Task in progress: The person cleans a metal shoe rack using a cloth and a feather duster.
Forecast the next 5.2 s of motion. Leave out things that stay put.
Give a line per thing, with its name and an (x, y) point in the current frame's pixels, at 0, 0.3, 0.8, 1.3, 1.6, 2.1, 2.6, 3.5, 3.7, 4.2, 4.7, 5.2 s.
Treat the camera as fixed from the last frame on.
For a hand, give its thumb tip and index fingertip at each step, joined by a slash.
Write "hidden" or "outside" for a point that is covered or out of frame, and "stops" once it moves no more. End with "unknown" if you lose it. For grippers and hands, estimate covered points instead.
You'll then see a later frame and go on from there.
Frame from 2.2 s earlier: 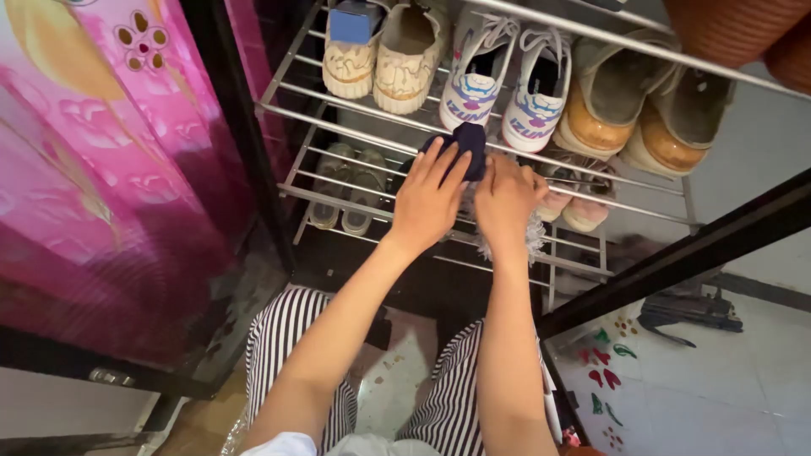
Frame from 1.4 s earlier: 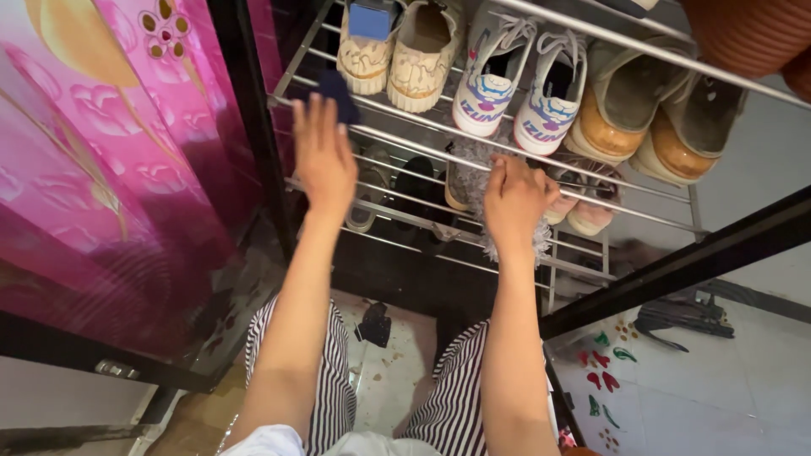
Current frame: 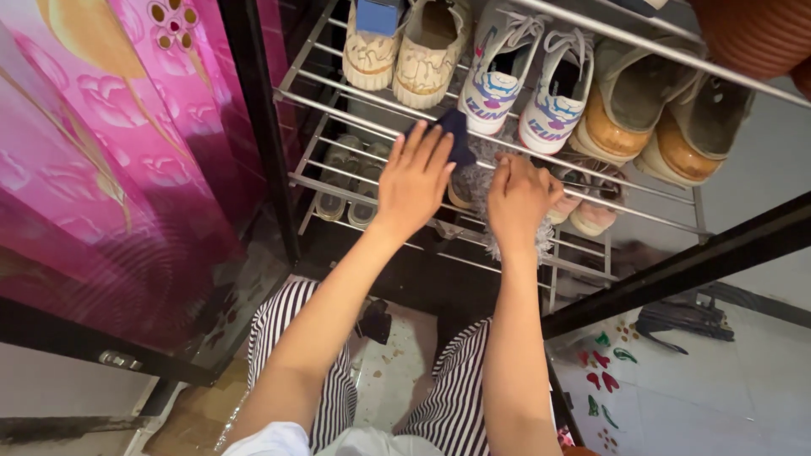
dark navy cloth: (445, 137) (346, 101) (460, 141) (459, 157) (454, 163) (558, 192) (622, 202) (539, 171) (469, 153) (475, 158) (611, 198) (515, 167)
left hand: (451, 164)/(449, 134) (359, 123)/(345, 100) (461, 171)/(462, 144) (426, 162)/(420, 132) (422, 161)/(418, 132) (423, 161)/(418, 134) (423, 161)/(419, 134) (425, 163)/(419, 134) (420, 164)/(421, 134) stops
right hand: (505, 161)/(499, 161) (504, 162)/(498, 161) (505, 159)/(502, 156) (456, 160)/(483, 148) (455, 166)/(458, 139) (558, 189)/(574, 166) (620, 202)/(648, 191) (531, 176)/(553, 160) (462, 175)/(480, 143) (482, 180)/(485, 150) (606, 214)/(619, 189) (513, 201)/(528, 156)

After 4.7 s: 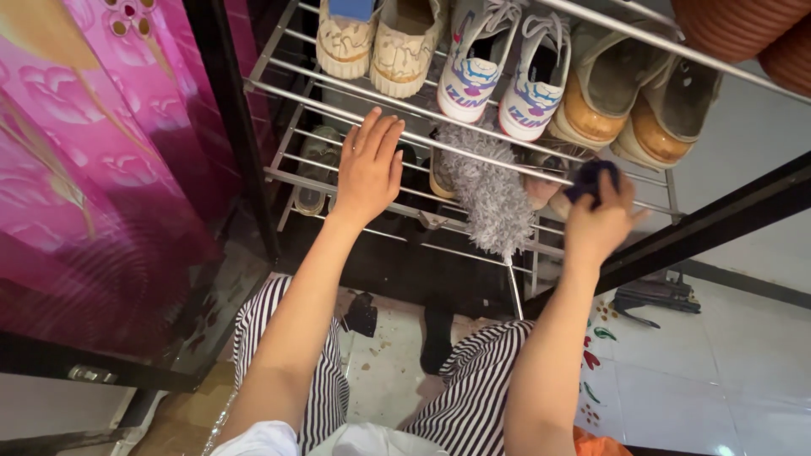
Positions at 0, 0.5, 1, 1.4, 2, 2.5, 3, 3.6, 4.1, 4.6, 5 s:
dark navy cloth: (592, 181) (497, 153) (498, 154) (521, 156) (581, 173) (469, 150) (553, 170) (554, 164) (525, 162) (538, 164) (528, 168)
right hand: (588, 197)/(600, 172) (496, 188)/(510, 142) (502, 178)/(507, 144) (521, 181)/(532, 144) (583, 193)/(595, 165) (475, 186)/(479, 141) (557, 189)/(564, 161) (558, 180)/(564, 153) (526, 193)/(539, 153) (542, 191)/(551, 156) (530, 196)/(541, 157)

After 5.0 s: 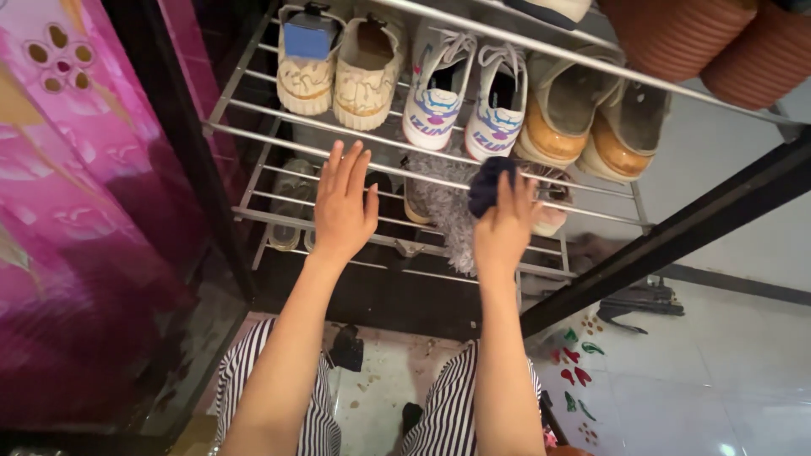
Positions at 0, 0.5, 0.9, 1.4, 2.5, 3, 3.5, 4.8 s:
dark navy cloth: (493, 184) (526, 188) (471, 181) (535, 187) (520, 182) (503, 183) (457, 183) (587, 201)
left hand: (372, 186)/(365, 153) (368, 188)/(364, 153) (370, 187)/(364, 152) (371, 186)/(366, 150) (372, 187)/(368, 150) (374, 188)/(370, 151) (377, 192)/(373, 155) (388, 191)/(385, 158)
right hand: (498, 211)/(504, 173) (529, 214)/(538, 179) (476, 209)/(482, 175) (535, 213)/(548, 180) (519, 205)/(531, 175) (506, 208)/(516, 177) (463, 210)/(469, 175) (579, 224)/(603, 195)

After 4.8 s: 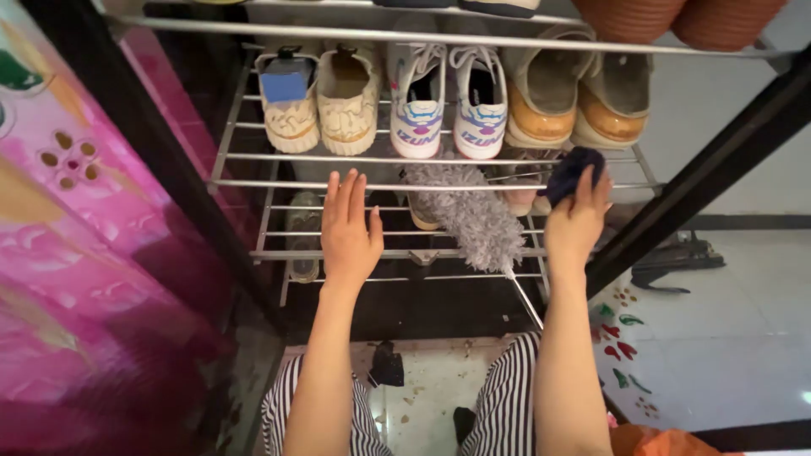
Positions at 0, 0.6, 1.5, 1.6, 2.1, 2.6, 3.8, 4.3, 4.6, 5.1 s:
dark navy cloth: (574, 175) (586, 176) (532, 174) (505, 176) (526, 170) (474, 180) (622, 162) (532, 163) (463, 173) (560, 169)
right hand: (571, 199)/(589, 165) (577, 202)/(601, 168) (530, 202)/(550, 169) (501, 206)/(518, 167) (512, 204)/(537, 167) (475, 210)/(491, 171) (604, 187)/(638, 153) (514, 193)/(549, 158) (466, 206)/(473, 166) (544, 195)/(575, 160)

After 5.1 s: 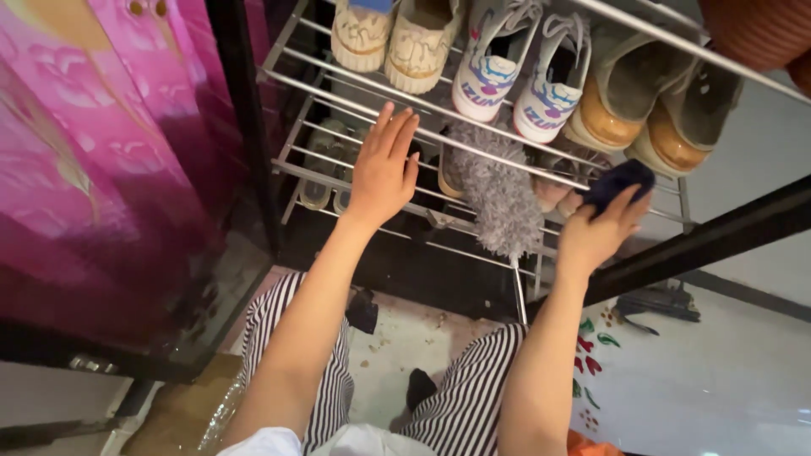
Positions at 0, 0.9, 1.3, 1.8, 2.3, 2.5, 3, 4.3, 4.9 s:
dark navy cloth: (618, 186) (535, 159) (548, 160) (530, 164) (595, 177) (561, 168) (600, 175) (574, 174) (538, 165)
right hand: (591, 207)/(637, 182) (522, 195)/(553, 156) (532, 193)/(560, 159) (519, 197)/(547, 161) (577, 200)/(610, 171) (547, 196)/(578, 163) (582, 199)/(614, 167) (560, 200)/(589, 167) (535, 196)/(556, 160)

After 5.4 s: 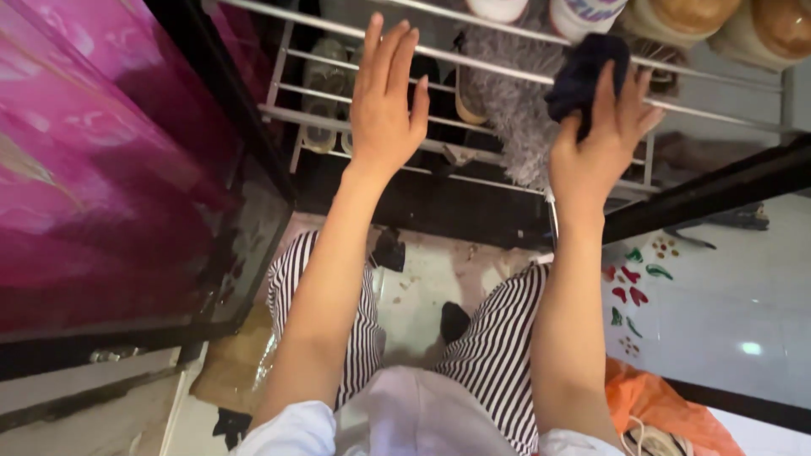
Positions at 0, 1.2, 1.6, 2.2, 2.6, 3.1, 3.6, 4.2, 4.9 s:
dark navy cloth: (589, 79) (592, 76) (631, 86) (490, 68) (508, 67) (500, 68) (301, 22) (357, 23) (314, 17)
left hand: (420, 79)/(413, 32) (420, 79)/(414, 27) (417, 85)/(410, 35) (419, 89)/(411, 39) (463, 104)/(468, 57) (521, 97)/(524, 54) (324, 27)/outside (377, 47)/(353, 4) (333, 33)/outside
right hand: (577, 116)/(607, 63) (588, 98)/(613, 66) (622, 99)/(642, 77) (494, 106)/(510, 66) (510, 107)/(534, 64) (565, 96)/(589, 55) (578, 97)/(584, 76) stops

